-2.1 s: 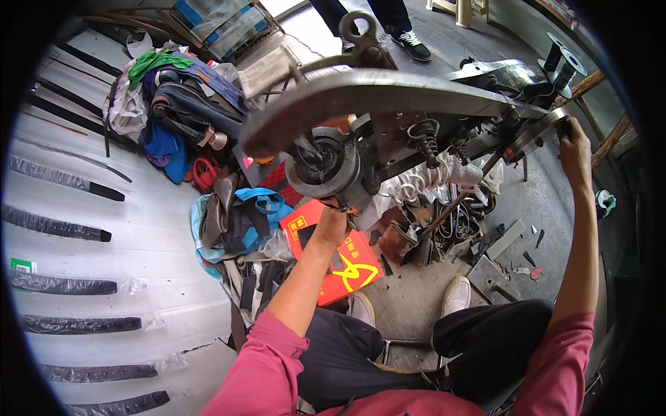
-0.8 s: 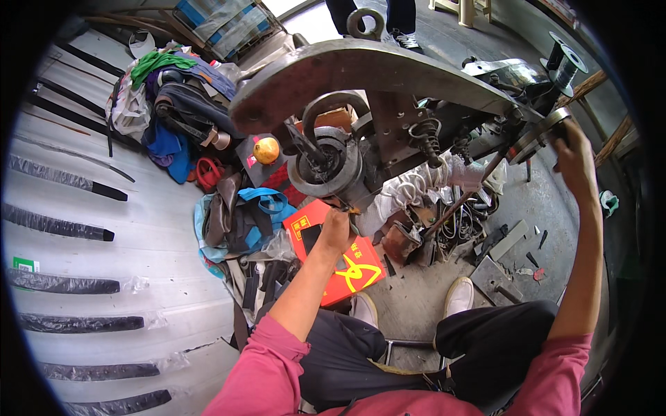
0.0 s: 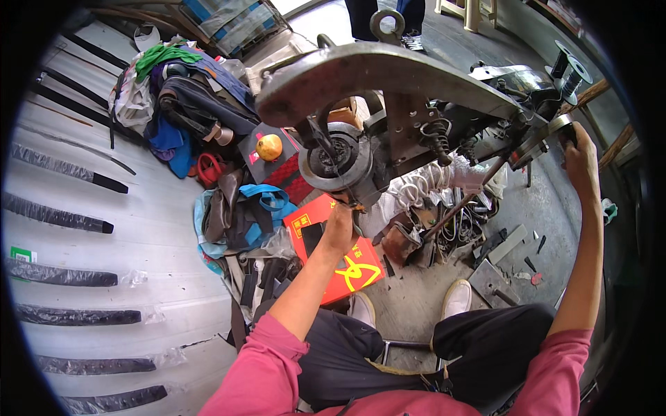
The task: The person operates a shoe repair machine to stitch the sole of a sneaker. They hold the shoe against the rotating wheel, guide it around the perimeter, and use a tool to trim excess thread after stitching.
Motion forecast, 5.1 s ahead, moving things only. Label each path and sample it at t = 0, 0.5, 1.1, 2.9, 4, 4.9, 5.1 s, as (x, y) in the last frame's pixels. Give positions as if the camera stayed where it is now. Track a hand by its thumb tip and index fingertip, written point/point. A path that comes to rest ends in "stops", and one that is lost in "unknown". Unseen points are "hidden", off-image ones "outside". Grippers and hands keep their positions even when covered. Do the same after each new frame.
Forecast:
white sneaker with green sole: (418, 185) (420, 185) (418, 187) (418, 186) (419, 188) (413, 202) (405, 205)
left hand: (344, 194)/(368, 182) (341, 193)/(370, 179) (340, 191)/(369, 181) (356, 189)/(377, 176) (354, 184)/(381, 179) (368, 181)/(385, 157) (367, 173)/(386, 150)
right hand: (564, 135)/(563, 131) (515, 173)/(517, 175) (524, 171)/(523, 165) (567, 140)/(565, 130) (516, 175)/(518, 174) (525, 169)/(528, 174) (525, 167)/(530, 175)

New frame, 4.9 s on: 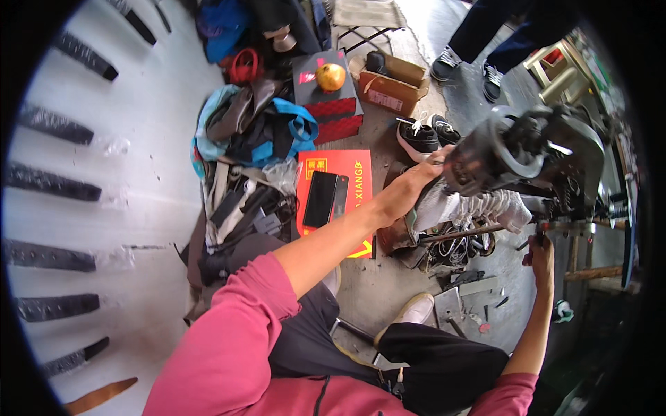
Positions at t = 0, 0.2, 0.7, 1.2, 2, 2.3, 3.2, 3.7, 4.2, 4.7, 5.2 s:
white sneaker with green sole: (463, 209) (460, 209) (461, 202) (457, 197) stops
right hand: (534, 237)/(533, 242) (535, 235)/(535, 243) (537, 235)/(537, 236) (589, 236)/(589, 234) (589, 238)/(588, 235) (550, 240)/(549, 243) (547, 239)/(546, 240) (581, 241)/(581, 236) (580, 239)/(578, 238) (540, 241)/(540, 244) (569, 243)/(569, 240)

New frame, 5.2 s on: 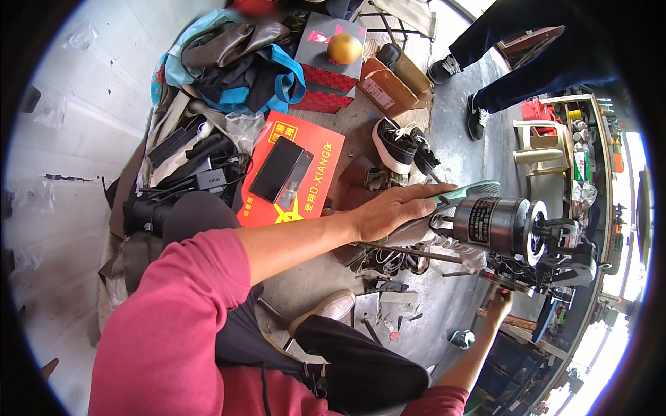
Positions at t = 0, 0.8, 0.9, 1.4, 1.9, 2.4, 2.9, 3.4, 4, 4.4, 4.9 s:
white sneaker with green sole: (435, 226) (435, 227) (435, 227) (433, 227) (433, 227) (433, 228) (435, 237) (436, 239) (434, 239) (425, 238) (419, 231)
left hand: (434, 206)/(450, 189) (431, 206)/(448, 188) (431, 206)/(449, 191) (429, 207)/(446, 188) (429, 207)/(448, 192) (430, 206)/(446, 191) (430, 204)/(442, 190) (419, 195)/(427, 198) (423, 195)/(433, 190) (431, 195)/(440, 191) (436, 198)/(447, 194)
right hand: (498, 290)/(499, 288) (481, 282)/(480, 284) (476, 281)/(474, 284) (488, 284)/(489, 284) (517, 296)/(518, 293) (475, 280)/(470, 283) (484, 268)/(477, 260) (478, 259)/(464, 244) (468, 258)/(464, 258) (485, 281)/(477, 239) (474, 266)/(471, 231)

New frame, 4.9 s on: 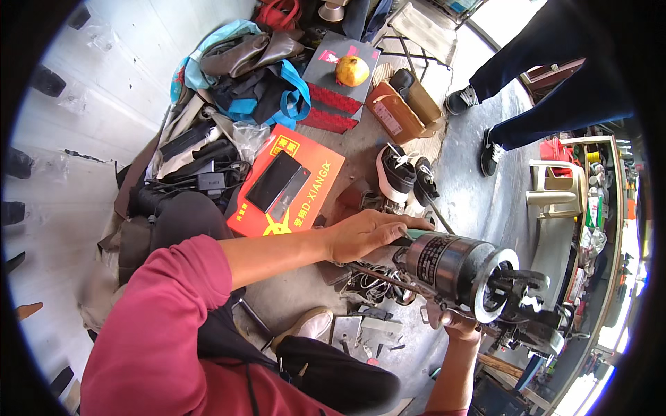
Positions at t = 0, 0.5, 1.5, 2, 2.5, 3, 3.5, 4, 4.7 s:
white sneaker with green sole: (393, 262) (401, 269) (418, 264) (423, 261) (423, 273) (415, 272) stops
metal hand crank wheel: (497, 334) (497, 334) (497, 334) (497, 334) (497, 334) (497, 334) (490, 322) stops
left hand: (406, 231)/(427, 228) (401, 240)/(417, 226) (394, 254)/(406, 214) (388, 289)/(413, 270) (423, 281)/(433, 209) (402, 261)/(414, 218) (399, 265)/(415, 218) (399, 268)/(400, 217) (402, 275)/(402, 214)
right hand: (449, 307)/(455, 269) (460, 300)/(466, 276) (443, 274)/(449, 281) (445, 274)/(449, 281) (444, 276)/(450, 277) (456, 308)/(459, 304) (456, 312)/(453, 319) (501, 339)/(500, 336) (500, 338)/(496, 337)

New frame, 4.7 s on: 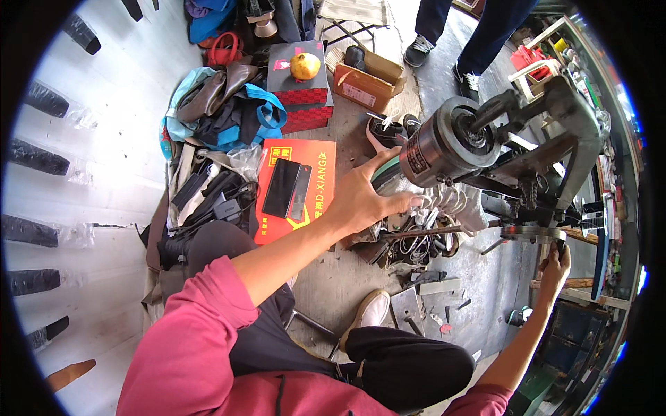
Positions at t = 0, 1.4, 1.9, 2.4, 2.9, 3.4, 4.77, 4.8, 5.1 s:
left hand: (419, 206)/(397, 157) (419, 207)/(403, 155) (419, 201)/(403, 154) (419, 205)/(410, 151) (417, 205)/(401, 153) (416, 199)/(409, 159) (416, 206)/(413, 169) (415, 206)/(411, 174) (418, 203)/(414, 157)
right hand: (553, 244)/(549, 246) (545, 241)/(540, 245) (503, 241)/(501, 247) (524, 243)/(522, 245) (552, 244)/(549, 245) (505, 240)/(503, 251) (522, 242)/(518, 247) (534, 242)/(530, 245) (538, 244)/(537, 244)

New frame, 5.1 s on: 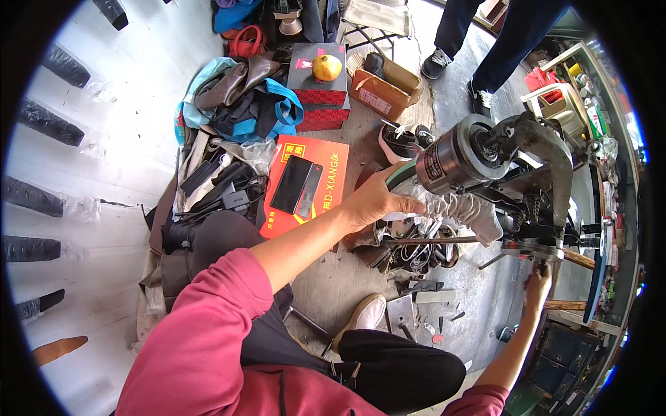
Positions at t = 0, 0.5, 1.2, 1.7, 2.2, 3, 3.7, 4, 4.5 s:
left hand: (427, 210)/(426, 166) (431, 208)/(420, 171) (435, 203)/(419, 158) (426, 216)/(415, 156) (424, 201)/(420, 158) stops
right hand: (535, 263)/(534, 262) (546, 262)/(544, 263) (549, 259)/(545, 262) (503, 255)/(500, 264) (528, 261)/(526, 263) (508, 259)/(506, 263) (504, 258)/(502, 264) (548, 261)/(543, 265) (510, 256)/(507, 263)

